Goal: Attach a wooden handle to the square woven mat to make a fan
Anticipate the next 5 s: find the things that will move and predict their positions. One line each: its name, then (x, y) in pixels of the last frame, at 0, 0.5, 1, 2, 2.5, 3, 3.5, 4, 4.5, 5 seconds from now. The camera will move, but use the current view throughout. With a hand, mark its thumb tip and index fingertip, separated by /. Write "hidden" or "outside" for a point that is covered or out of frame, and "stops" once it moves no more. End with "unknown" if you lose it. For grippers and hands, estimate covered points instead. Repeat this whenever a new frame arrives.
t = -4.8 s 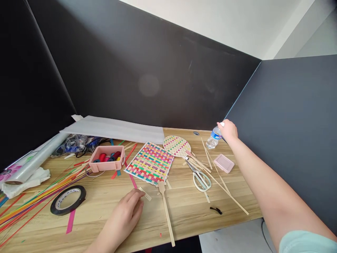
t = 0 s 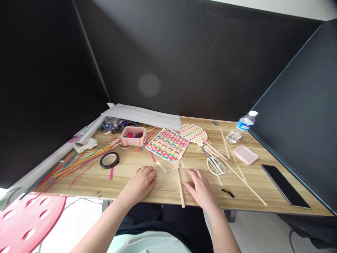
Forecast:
square woven mat with wooden handle: (168, 145) (168, 145) (171, 146) (174, 154) (168, 151) (164, 153) (161, 155) (170, 150) (172, 141) (158, 146)
left hand: (154, 179)/(156, 179) (115, 173)/(116, 171) (113, 174)/(113, 176) (138, 173)/(138, 181) (125, 246)/(123, 252) outside outside (83, 247)/outside (139, 159)/(142, 155) (142, 156)/(138, 155)
right hand: (187, 181)/(186, 172) (181, 187)/(183, 180) (197, 189)/(193, 182) (212, 191)/(212, 188) (191, 190)/(200, 187) unknown

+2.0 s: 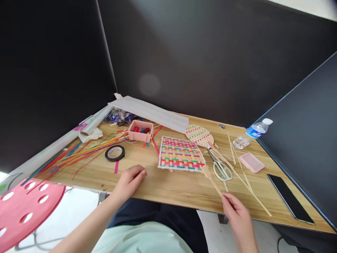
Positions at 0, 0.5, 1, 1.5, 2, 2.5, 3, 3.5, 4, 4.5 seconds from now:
square woven mat with wooden handle: (181, 154) (175, 151) (171, 152) (167, 154) (178, 149) (181, 141) (166, 145) (167, 147) (179, 157) (180, 146)
left hand: (146, 170)/(144, 179) (128, 243)/(124, 249) outside outside (90, 246)/(96, 252) (150, 157)/(151, 152) (151, 154)/(147, 152) (149, 155)/(146, 153) (154, 158)/(154, 158) (152, 166)/(154, 165)
right hand: (220, 197)/(218, 194) (200, 195)/(208, 192) unknown

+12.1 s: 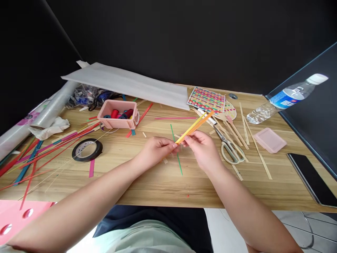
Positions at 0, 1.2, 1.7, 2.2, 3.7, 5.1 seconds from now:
wide orange strip: (193, 129) (177, 136) (161, 126) (162, 128) (157, 129) (157, 127)
thin green strip: (176, 150) (176, 150) (176, 150) (175, 141) (196, 141) (163, 138)
thin red strip: hidden (184, 141) (190, 134) (194, 129) stops
yellow strip: (190, 129) (159, 123) (159, 123) (159, 123) (159, 123) (172, 133)
left hand: (179, 145)/(178, 150) (177, 145)/(173, 148) (162, 130)/(160, 133) (163, 132)/(161, 136) (161, 128)/(158, 131) (166, 130)/(164, 131)

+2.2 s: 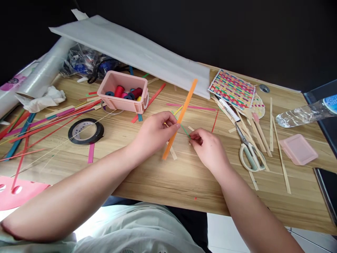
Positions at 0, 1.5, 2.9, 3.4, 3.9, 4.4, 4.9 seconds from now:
wide orange strip: (180, 119) (173, 122) (176, 120) stops
thin green strip: (187, 134) (217, 140) (177, 131) (171, 146) (180, 130) (179, 153) (175, 164)
yellow strip: (177, 111) (177, 111) (186, 126) (190, 118) (202, 107) (196, 119) (210, 119)
thin yellow strip: hidden hidden hidden hidden hidden (194, 119) (207, 119)
left hand: (180, 124)/(176, 129) (180, 119)/(174, 124) (185, 123)/(180, 123) (180, 129)/(181, 127) (192, 134)/(193, 129) (192, 140)/(191, 142) (202, 152)/(196, 153)
right hand: (192, 140)/(190, 139) (224, 123)/(220, 121) (193, 130)/(189, 129) (206, 134)/(206, 135) (205, 131)/(208, 134) (190, 141)/(190, 145) (195, 153)/(195, 157)

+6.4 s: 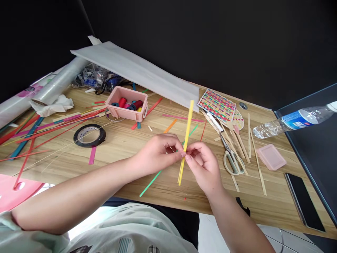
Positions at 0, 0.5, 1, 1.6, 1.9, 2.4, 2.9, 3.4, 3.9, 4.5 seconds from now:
thin green strip: (168, 161) (186, 148) (173, 158) (168, 167) (168, 161) (166, 161) (170, 151) (173, 142) (210, 129) (216, 129)
yellow strip: (186, 143) (189, 152) (187, 159) (181, 171) (186, 167) (182, 158) stops
thin yellow strip: (185, 143) (180, 161) (183, 166) (179, 170) (173, 172) (179, 154) (178, 146) (186, 154) (203, 144) (197, 144)
left hand: (186, 153)/(182, 157) (184, 158)/(180, 165) (188, 155)/(185, 154) (188, 161)/(184, 170) (185, 159)/(181, 166) (182, 145)/(178, 149) (182, 141)/(180, 144) (175, 131)/(180, 131) (190, 153)/(186, 147) (182, 141)/(181, 144)
right hand: (184, 155)/(186, 154) (186, 154)/(189, 160) (185, 161)/(191, 167) (186, 155)/(189, 162) (190, 154)/(192, 160) (201, 141)/(200, 140) (179, 151)/(178, 150) (182, 153)/(184, 160) (192, 142)/(192, 148) (195, 142)/(188, 147)

